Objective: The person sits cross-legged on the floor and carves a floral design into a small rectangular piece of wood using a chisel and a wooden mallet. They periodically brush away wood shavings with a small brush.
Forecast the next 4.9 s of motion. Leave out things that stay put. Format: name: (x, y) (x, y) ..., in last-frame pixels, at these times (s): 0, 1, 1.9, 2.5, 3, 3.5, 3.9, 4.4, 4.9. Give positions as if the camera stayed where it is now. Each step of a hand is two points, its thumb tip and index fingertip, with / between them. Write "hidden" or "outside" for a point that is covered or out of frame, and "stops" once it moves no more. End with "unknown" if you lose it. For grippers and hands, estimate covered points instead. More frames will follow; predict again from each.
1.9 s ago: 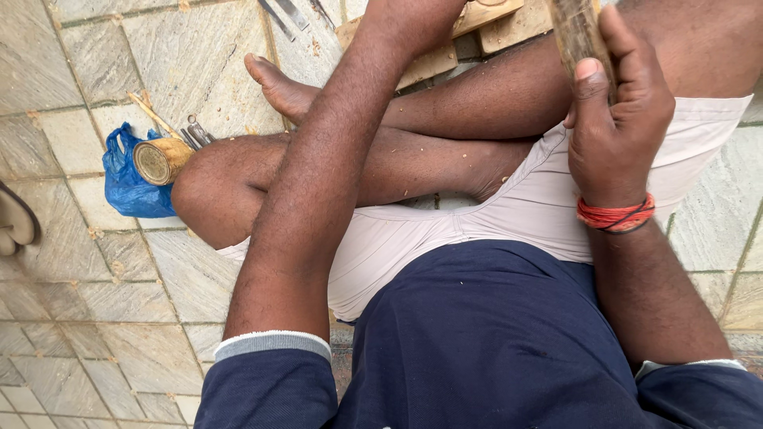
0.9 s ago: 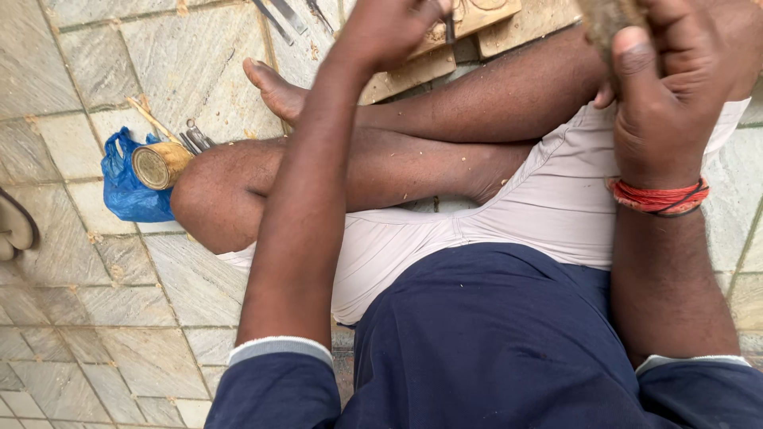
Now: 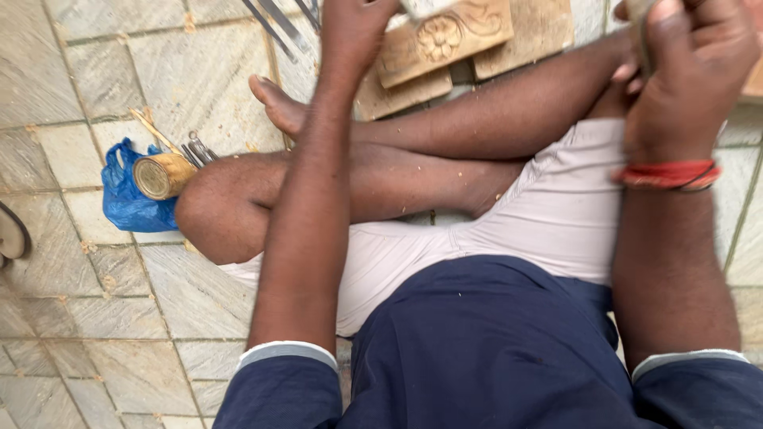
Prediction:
flat wooden mallet stick: (641, 24) outside stops
wide paintbrush with pale handle: hidden outside outside outside outside outside outside (413, 17) outside
right hand: (657, 4)/(646, 1) outside outside outside (489, 33)/outside (436, 12)/outside (420, 15)/outside (417, 27)/outside (422, 25)/outside

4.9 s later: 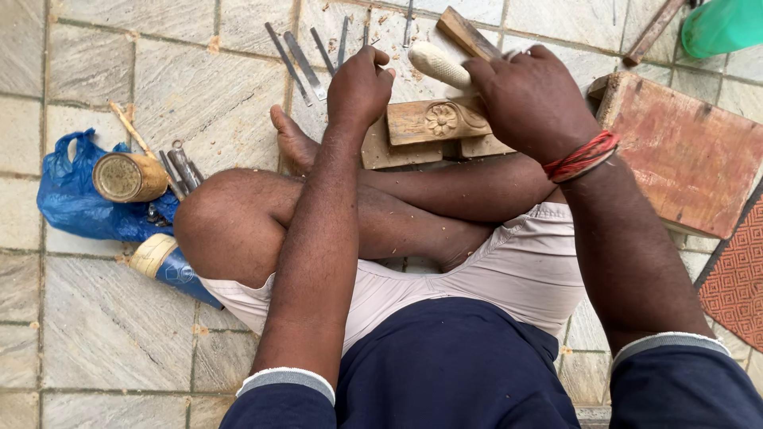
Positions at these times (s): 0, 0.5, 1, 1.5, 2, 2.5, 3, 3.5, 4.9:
wide paintbrush with pale handle: (453, 72) (458, 65) (514, 84) (513, 94) (506, 104) (497, 105) (591, 36) (560, 25) (552, 17)
left hand: (391, 73)/(381, 64) (386, 74)/(377, 65) (379, 67)/(371, 60) (378, 71)/(370, 64) (379, 70)/(372, 63) (377, 73)/(370, 67) (379, 82)/(371, 74) (370, 82)/(369, 75) (344, 88)/(349, 81)
right hand: (465, 106)/(476, 90) (465, 100)/(476, 80) (507, 90)/(523, 69) (504, 107)/(522, 90) (499, 104)/(518, 88) (485, 104)/(501, 85) (602, 32)/(601, 24) (590, 13)/(590, 11) (529, 88)/(535, 85)

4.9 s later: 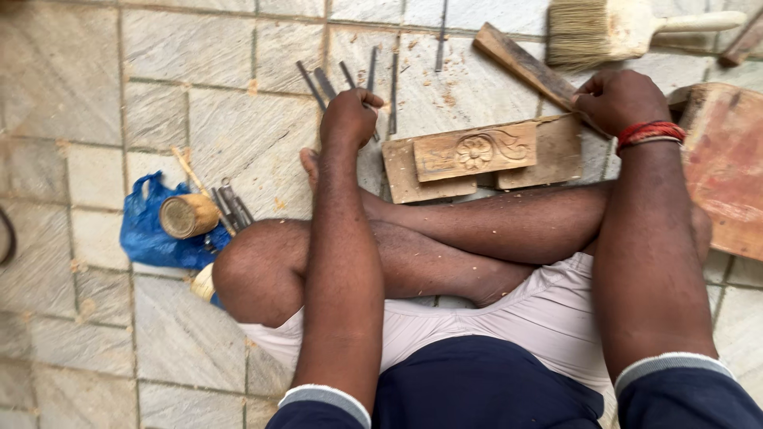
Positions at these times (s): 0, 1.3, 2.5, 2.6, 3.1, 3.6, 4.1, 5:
flower-carved wood block on base board: (475, 151) (475, 151) (432, 179) (433, 178) (424, 164) (434, 148) (432, 149) (415, 169)
left hand: (370, 116)/(376, 107) (346, 95)/(344, 81) (281, 245)/(281, 239) (283, 245)/(283, 240) (223, 277)/(217, 268) (288, 347)/(322, 329) (258, 322)/(255, 312) (93, 243)/(102, 237)
right hand: (577, 104)/(586, 99) (552, 120)/(552, 105) (448, 184)/(443, 159) (449, 187)/(442, 160) (444, 182)/(438, 146) (455, 163)/(458, 138) (456, 164)/(463, 140) (496, 142)/(507, 110)

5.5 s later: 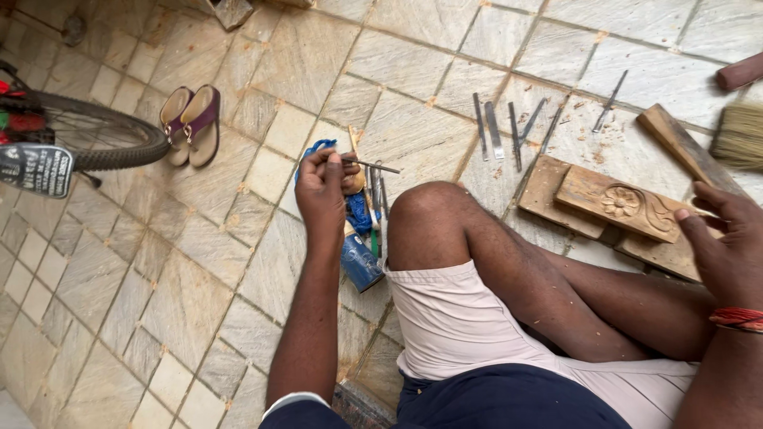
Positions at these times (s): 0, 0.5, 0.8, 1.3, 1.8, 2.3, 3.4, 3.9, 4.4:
flower-carved wood block on base board: (620, 203) (620, 203) (620, 203) (648, 190) (701, 181) (732, 182) (626, 204) stops
thin dark steel chisel: (367, 164) hidden hidden hidden (518, 154) hidden hidden hidden hidden
left hand: (336, 156)/(335, 151) (419, 188)/(413, 184) (413, 193)/(412, 188) (437, 126)/(435, 119) (536, 134)/(531, 125) (536, 140)/(530, 129) (522, 175)/(494, 186) (548, 193)/(535, 182) (553, 187)/(546, 173)
right hand: (681, 215)/(700, 197) (687, 231)/(706, 213) (705, 230)/(729, 207) (642, 236)/(687, 168) (696, 226)/(730, 175) (732, 232)/outside outside outside outside

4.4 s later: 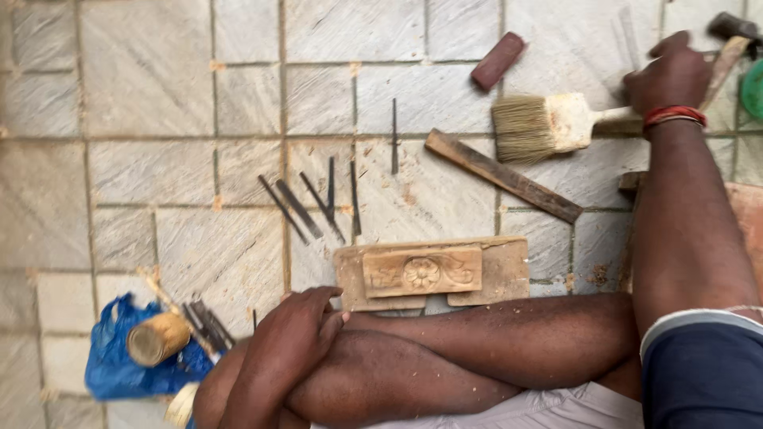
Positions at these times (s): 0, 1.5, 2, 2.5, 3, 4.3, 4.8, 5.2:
flat wooden mallet stick: (502, 176) (492, 160) (512, 168) (405, 241) (329, 306) (320, 326) (357, 331) (358, 318)
thin dark steel chisel: hidden (367, 294) (380, 279) (381, 279) (383, 279) (380, 291) (380, 295) (381, 298)
left hand: (343, 312)/(336, 287) (380, 287)/(378, 277) (394, 277)/(392, 269) (396, 277)/(393, 273) (392, 283)/(385, 277) (394, 286)/(392, 285) (400, 286)/(396, 295) (406, 296)/(403, 286)
right hand: (641, 74)/(660, 51) (545, 211)/(558, 189) (535, 194)/(543, 183) (467, 292)/(462, 247) (388, 329)/(362, 301) (400, 353)/(376, 323) (416, 346)/(393, 321) (439, 344)/(426, 317)

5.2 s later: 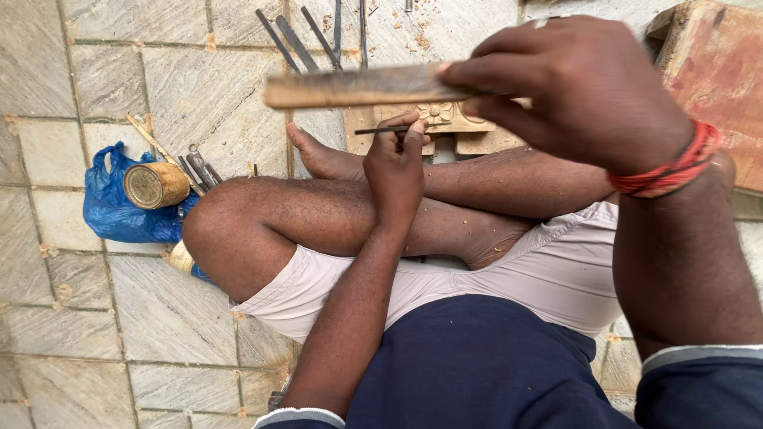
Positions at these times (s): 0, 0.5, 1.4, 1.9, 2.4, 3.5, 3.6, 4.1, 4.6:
flat wooden mallet stick: (376, 86) (599, 11) outside outside outside outside (594, 1) (561, 28) (531, 53)
thin dark steel chisel: (387, 129) (380, 93) outside (403, 18) (435, 14) (469, 51) stops
slender pointed steel chisel: (409, 5) (409, 5) (409, 5) (409, 5) (409, 5) (399, 31) (427, 34) (444, 49) (449, 52)
left hand: (414, 127)/(411, 121) (394, 101)/(386, 82) (422, 32)/(419, 25) (404, 63)/(403, 50) (419, 44)/(419, 36) (393, 28)/(390, 13) (426, 60)/(426, 38) (439, 76)/(441, 59) (434, 74)/(445, 53)
right hand: (463, 106)/(451, 76) (602, 21)/(596, 1) outside outside outside outside/(591, 9) (597, 5)/(585, 17) (583, 24)/(569, 43) (537, 64)/(546, 57)

